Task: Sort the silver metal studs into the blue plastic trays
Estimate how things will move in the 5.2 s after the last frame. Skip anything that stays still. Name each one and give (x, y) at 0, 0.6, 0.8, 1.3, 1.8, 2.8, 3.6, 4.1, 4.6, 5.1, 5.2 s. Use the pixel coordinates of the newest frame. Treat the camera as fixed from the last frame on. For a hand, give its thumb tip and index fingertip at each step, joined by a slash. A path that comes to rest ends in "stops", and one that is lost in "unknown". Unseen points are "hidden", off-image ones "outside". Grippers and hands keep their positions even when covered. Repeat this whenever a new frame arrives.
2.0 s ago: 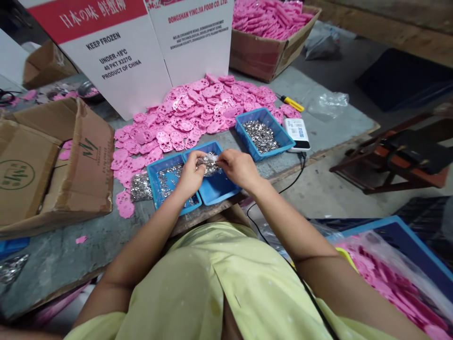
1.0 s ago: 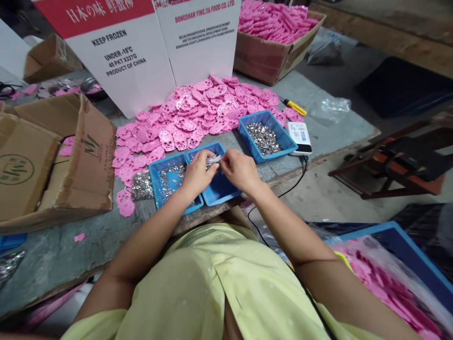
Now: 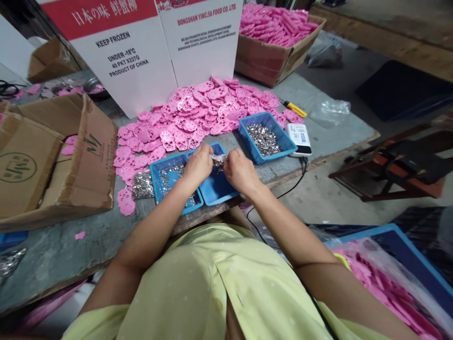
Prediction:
left hand: (206, 160)/(214, 155) (208, 167)/(210, 159) (210, 168)/(211, 162) (210, 171)/(213, 172) (205, 170)/(209, 170) (203, 171)/(210, 175) (200, 160)/(201, 148) (208, 160)/(204, 163) (204, 157)/(198, 162) (207, 154)/(196, 165) (206, 153)/(196, 163)
right hand: (227, 162)/(225, 162) (225, 160)/(227, 163) (223, 161)/(227, 164) (221, 156)/(225, 146) (219, 158)/(226, 150) (216, 154)/(229, 151) (219, 155)/(227, 148) (220, 158)/(225, 156) (212, 165)/(225, 163) (213, 159)/(229, 164) (212, 158)/(228, 163)

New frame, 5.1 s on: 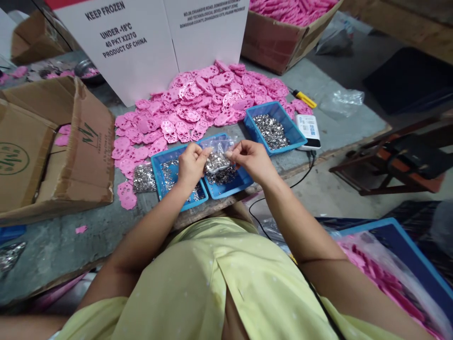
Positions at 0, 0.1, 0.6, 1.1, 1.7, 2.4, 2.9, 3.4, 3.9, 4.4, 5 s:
small clear plastic stud bag: (219, 155) (218, 150) (220, 153) (221, 151) (222, 151) (221, 148) (220, 148) (218, 146) (215, 145) (217, 143) (216, 140)
left hand: (212, 145)/(200, 156) (211, 144)/(200, 155) (215, 137)/(207, 150) (217, 139)/(212, 150) (217, 152)/(214, 154) (213, 148)/(212, 159) (211, 149)/(208, 148) (208, 150)/(201, 148) (207, 154)/(200, 149) (210, 159)/(208, 152) (210, 158)/(207, 151)
right hand: (219, 150)/(235, 156) (219, 149)/(235, 155) (219, 148)/(234, 154) (226, 151)/(236, 154) (226, 149)/(235, 153) (228, 149)/(234, 151) (227, 151)/(231, 138) (227, 140)/(233, 132) (230, 147)/(224, 138) (229, 142)/(230, 137) (231, 144)/(226, 133)

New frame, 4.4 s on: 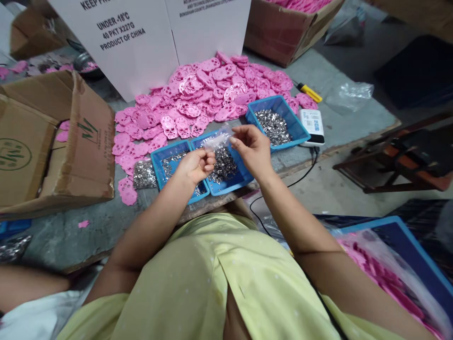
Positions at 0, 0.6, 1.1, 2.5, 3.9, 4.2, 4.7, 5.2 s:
small clear plastic stud bag: (217, 140) (217, 137) (218, 140) (219, 149) (225, 141) (227, 140) (223, 145) (227, 137)
left hand: (209, 156)/(207, 149) (210, 155)/(206, 148) (203, 138)/(201, 139) (210, 148)/(216, 142) (207, 146)/(220, 132) (204, 143)/(211, 117) (215, 146)/(214, 144) (211, 148)/(206, 146)
right hand: (229, 139)/(231, 134) (231, 141)/(226, 129) (227, 141)/(228, 138) (225, 153)/(219, 151) (241, 150)/(235, 146) (242, 148)/(238, 144) (240, 151)/(227, 152) (251, 140)/(244, 122)

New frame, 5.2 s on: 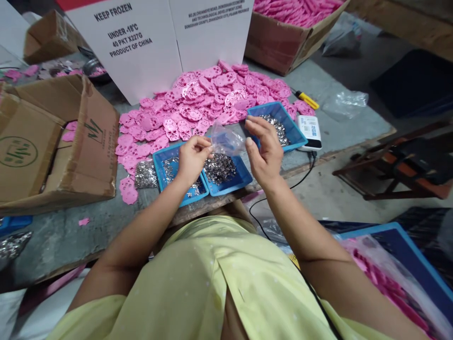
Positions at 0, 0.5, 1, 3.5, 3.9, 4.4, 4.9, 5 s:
small clear plastic stud bag: (226, 140) (220, 143) (212, 154) (253, 74) stops
blue plastic tray: (176, 174) (176, 174) (176, 174) (176, 174) (176, 174) (177, 179) (193, 166) (198, 163)
blue plastic tray: (223, 165) (223, 165) (223, 165) (223, 165) (223, 165) (221, 164) (233, 155) (239, 152)
left hand: (211, 149)/(206, 148) (204, 144)/(206, 143) (206, 145)/(209, 151) unknown
right hand: (248, 142)/(242, 124) (236, 144)/(232, 134) (234, 146)/(232, 140) (227, 139)/(225, 133) (228, 164)/(224, 163) (200, 204)/(196, 197) (216, 185)/(218, 186) (222, 180)/(223, 181)

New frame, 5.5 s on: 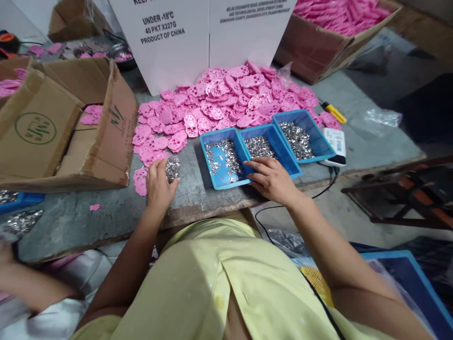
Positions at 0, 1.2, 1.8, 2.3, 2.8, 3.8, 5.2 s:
small clear plastic stud bag: (171, 169) (215, 169) (180, 190) (183, 192) (184, 191) (185, 180) (189, 173)
left hand: (176, 179)/(168, 159) (209, 166)/(209, 161) (174, 184)/(174, 184) (181, 181)/(180, 182) (184, 179)/(182, 181) (181, 182)/(184, 187) (184, 183)/(192, 172)
right hand: (248, 180)/(245, 180) (212, 170)/(218, 156) (190, 189)/(189, 189) (188, 182)/(188, 184) (188, 180)/(189, 182) (191, 172)/(191, 176) (196, 172)/(198, 173)

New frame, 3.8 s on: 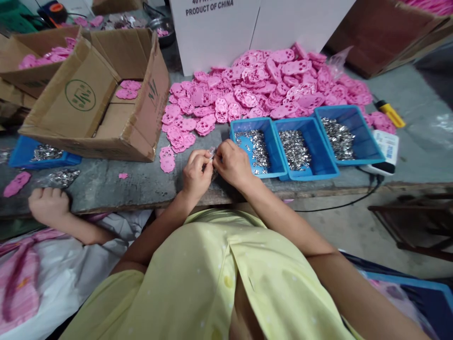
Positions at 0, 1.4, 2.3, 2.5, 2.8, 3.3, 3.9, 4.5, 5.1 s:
small clear plastic stud bag: (211, 161) (215, 154) (213, 160) (214, 160) (212, 160) (233, 154) (275, 154) (271, 145) (291, 150)
left hand: (207, 161)/(209, 167) (208, 164)/(217, 155) (211, 171)/(216, 167) (210, 171)/(218, 164) (210, 171)/(215, 167) (225, 166)/(227, 154) (271, 157)/(253, 152) (277, 143)/(248, 142) (274, 137)/(275, 144)
right hand: (217, 154)/(216, 158) (222, 154)/(225, 156) (217, 164)/(220, 167) (218, 163)/(221, 165) (218, 163)/(221, 166) (237, 141)/(240, 145) (277, 133)/(281, 135) (273, 140)/(273, 129) (274, 130)/(281, 137)

